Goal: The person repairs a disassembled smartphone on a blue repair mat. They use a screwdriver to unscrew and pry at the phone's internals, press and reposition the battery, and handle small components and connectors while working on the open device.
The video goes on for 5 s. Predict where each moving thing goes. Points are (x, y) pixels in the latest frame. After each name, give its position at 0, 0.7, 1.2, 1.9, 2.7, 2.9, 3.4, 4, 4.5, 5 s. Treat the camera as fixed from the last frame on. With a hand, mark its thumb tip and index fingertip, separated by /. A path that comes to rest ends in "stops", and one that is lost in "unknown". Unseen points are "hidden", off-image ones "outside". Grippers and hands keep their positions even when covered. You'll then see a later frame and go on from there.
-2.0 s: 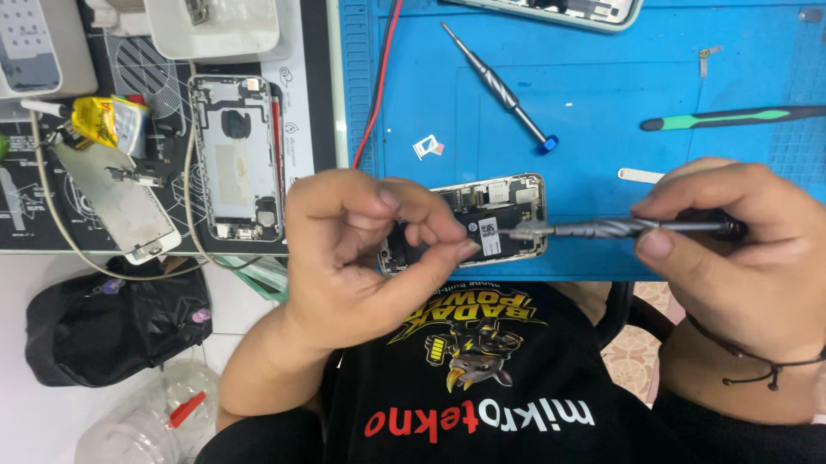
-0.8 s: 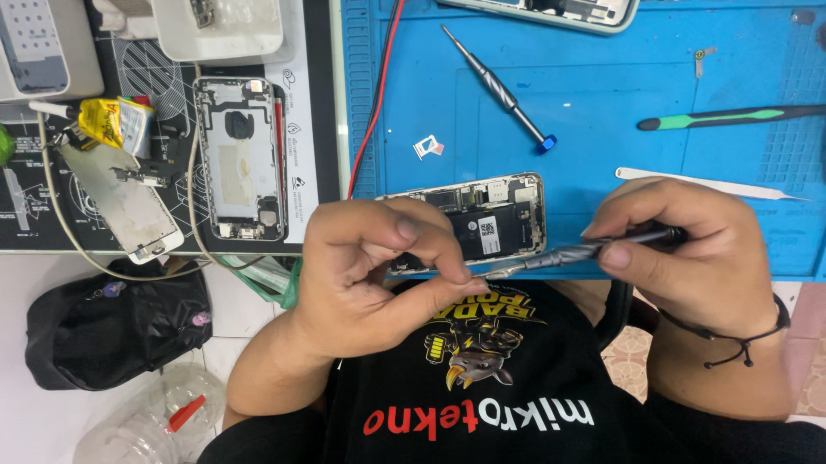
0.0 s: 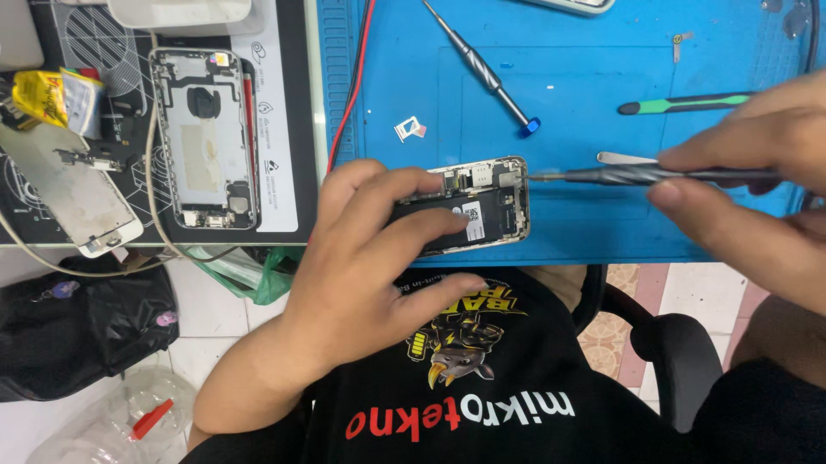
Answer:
grey spiral-grip screwdriver with black end: (652, 175) (548, 159) (548, 163) (635, 212) (619, 257) (627, 222) (540, 162) (529, 157) (510, 160) (525, 160)
left hand: (470, 283)/(452, 214) (416, 267)/(379, 203) (402, 245)/(367, 207) (478, 274)/(401, 146) (476, 274)/(420, 164) (469, 283)/(337, 149) (434, 278)/(288, 182) (429, 274)/(295, 179) (428, 270)/(308, 175) (427, 269)/(313, 174)
right hand: (665, 205)/(675, 167) (569, 176)/(572, 152) (579, 179)/(585, 156) (657, 218)/(665, 184) (637, 269)/(641, 232) (644, 267)/(640, 231) (566, 164)/(571, 149) (550, 163)/(559, 149) (537, 184)/(579, 159) (554, 186)/(592, 163)

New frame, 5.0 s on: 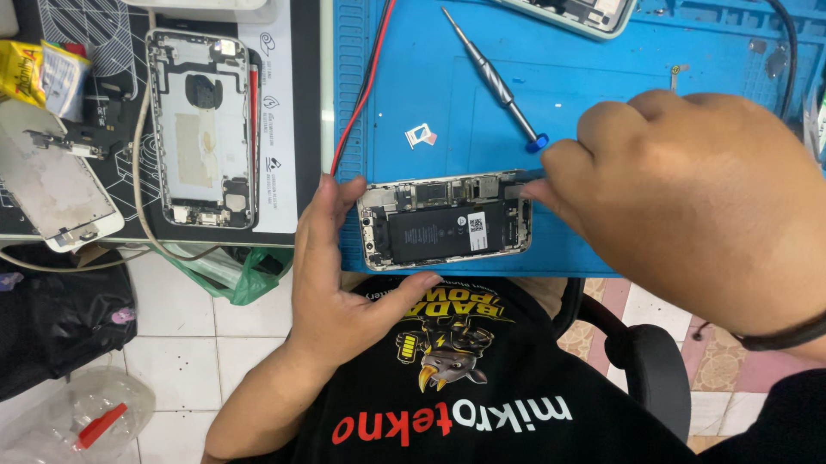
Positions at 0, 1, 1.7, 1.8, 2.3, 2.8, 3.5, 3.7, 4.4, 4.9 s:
grey spiral-grip screwdriver with black end: (533, 175) (610, 180) (622, 196) (616, 208) (570, 233) (564, 238) (555, 249) (631, 214) (572, 170) (571, 169)
left hand: (427, 277)/(322, 177) (428, 256)/(345, 188) (429, 266)/(317, 166) (429, 272)/(310, 179) (434, 278)/(323, 168) (438, 278)/(336, 170) (437, 285)/(331, 181) (422, 282)/(264, 162) (414, 259)/(301, 167) (414, 257)/(306, 168)
right hand: (560, 202)/(599, 183) (609, 191)/(629, 155) (626, 211)/(650, 181) (628, 226)/(652, 191) (598, 233)/(613, 218) (584, 233)/(597, 219) (574, 249)/(592, 226) (634, 226)/(655, 198) (585, 185)/(600, 168) (581, 176)/(596, 165)

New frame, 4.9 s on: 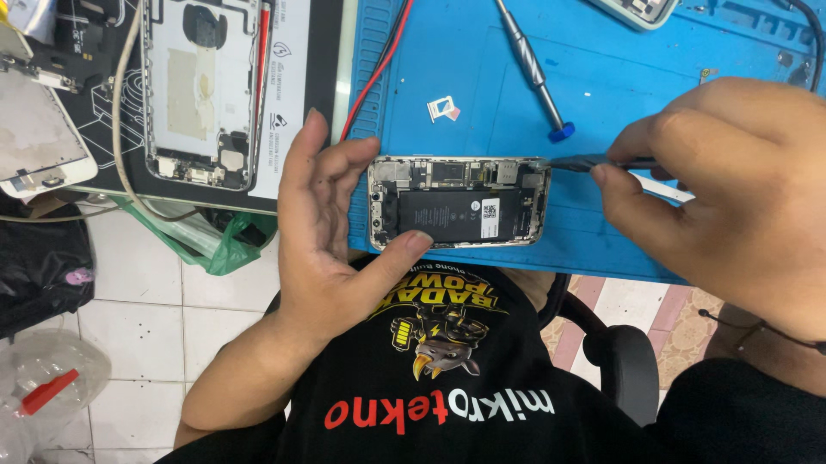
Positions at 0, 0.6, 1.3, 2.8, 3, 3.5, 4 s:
grey spiral-grip screwdriver with black end: (598, 162) (574, 165) (543, 167) (619, 165) (646, 203) (614, 234) (612, 242)
left hand: (421, 241)/(316, 133) (419, 240)/(319, 131) (420, 237)/(321, 132) (411, 228)/(355, 158) (453, 245)/(379, 144) (486, 273)/(404, 138) (480, 279)/(380, 139)
right hand: (606, 171)/(627, 160) (588, 174)/(610, 164) (571, 194)/(599, 165) (631, 187)/(642, 158) (656, 221)/(682, 196) (637, 254)/(667, 234) (624, 257)/(663, 232)

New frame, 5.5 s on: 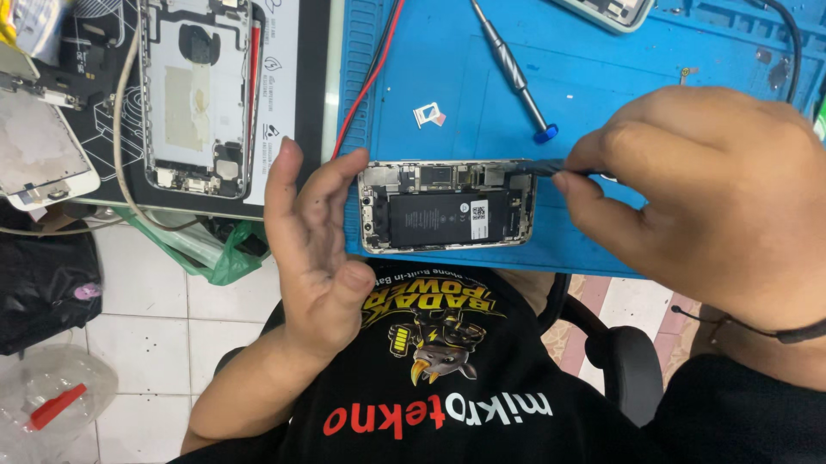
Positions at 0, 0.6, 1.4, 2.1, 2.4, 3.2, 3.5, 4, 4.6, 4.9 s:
grey spiral-grip screwdriver with black end: (558, 168) (551, 159) (511, 158) (504, 163) (503, 163) (502, 161) (507, 163) (512, 162) (486, 72) (534, 92)
left hand: (362, 273)/(289, 155) (374, 270)/(303, 155) (378, 267)/(307, 153) (379, 260)/(308, 154) (377, 263)/(308, 154) (378, 268)/(312, 158) (388, 269)/(320, 157) (393, 266)/(326, 157) (394, 261)/(342, 169) (391, 210)/(332, 149)
right hand: (579, 177)/(593, 163) (569, 167)/(583, 152) (525, 181)/(580, 167) (529, 192)/(570, 175) (554, 192)/(572, 169) (566, 190)/(585, 167) (552, 200)/(568, 168) (563, 196)/(575, 168) (493, 88)/(506, 61) (545, 96)/(557, 74)

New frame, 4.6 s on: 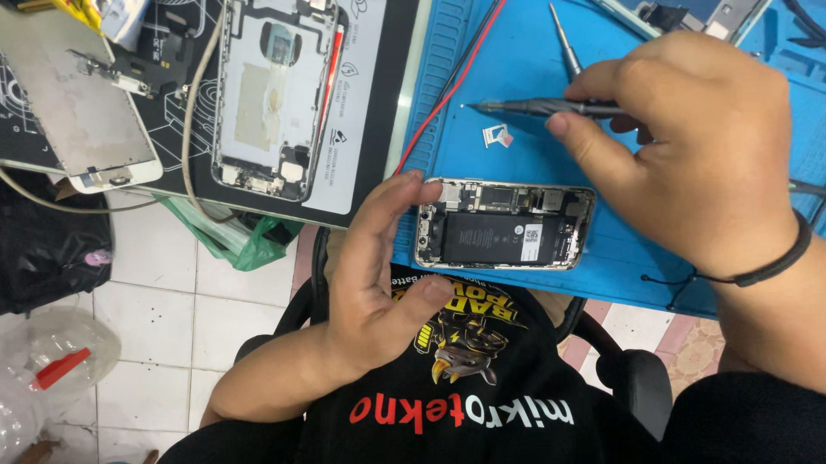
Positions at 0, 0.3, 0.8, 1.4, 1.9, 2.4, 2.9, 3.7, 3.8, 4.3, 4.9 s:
grey spiral-grip screwdriver with black end: (561, 108) (603, 130) (630, 223) (623, 242) (629, 255) (665, 212) (642, 202) (586, 198) (589, 198) (593, 200) (630, 202)
left hand: (446, 282)/(405, 187) (449, 232)/(406, 172) (500, 257)/(468, 148) (503, 271)/(469, 172) (507, 280)/(470, 176) (478, 297)/(384, 169) (476, 295)/(388, 172) (473, 295)/(391, 175) (473, 294)/(392, 176) (470, 292)/(393, 174) (465, 284)/(392, 174)
right hand: (565, 123)/(587, 102) (614, 136)/(630, 116) (654, 229)/(653, 204) (647, 250)/(649, 220) (638, 273)/(648, 232) (670, 229)/(695, 204) (647, 212)/(672, 194) (624, 228)/(641, 203) (615, 222)/(653, 212) (607, 226)/(644, 204) (644, 225)/(647, 196)

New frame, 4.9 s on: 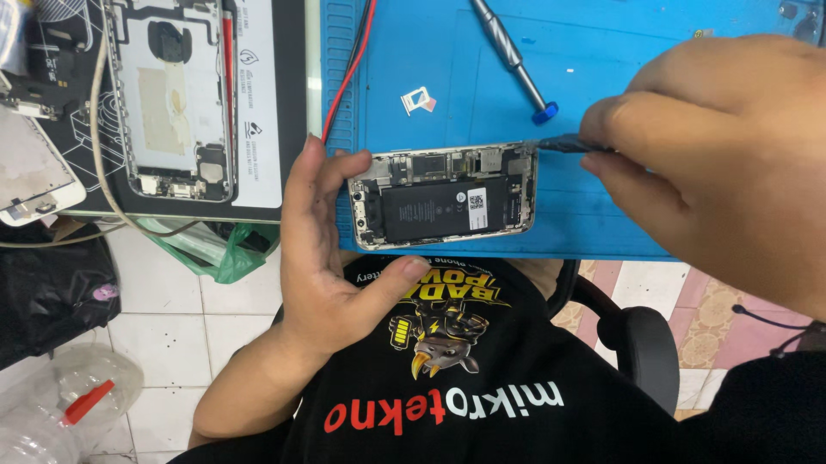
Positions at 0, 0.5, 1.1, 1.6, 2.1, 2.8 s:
grey spiral-grip screwdriver with black end: (578, 144) (618, 188) (611, 227) (597, 224) (592, 223) (559, 224)
left hand: (421, 262)/(313, 153) (409, 256)/(311, 150) stops
right hand: (598, 168)/(593, 133) (638, 220)/(642, 182) (636, 254)/(634, 220) (620, 245)/(617, 217) (611, 248)/(612, 220) (597, 271)/(597, 232)

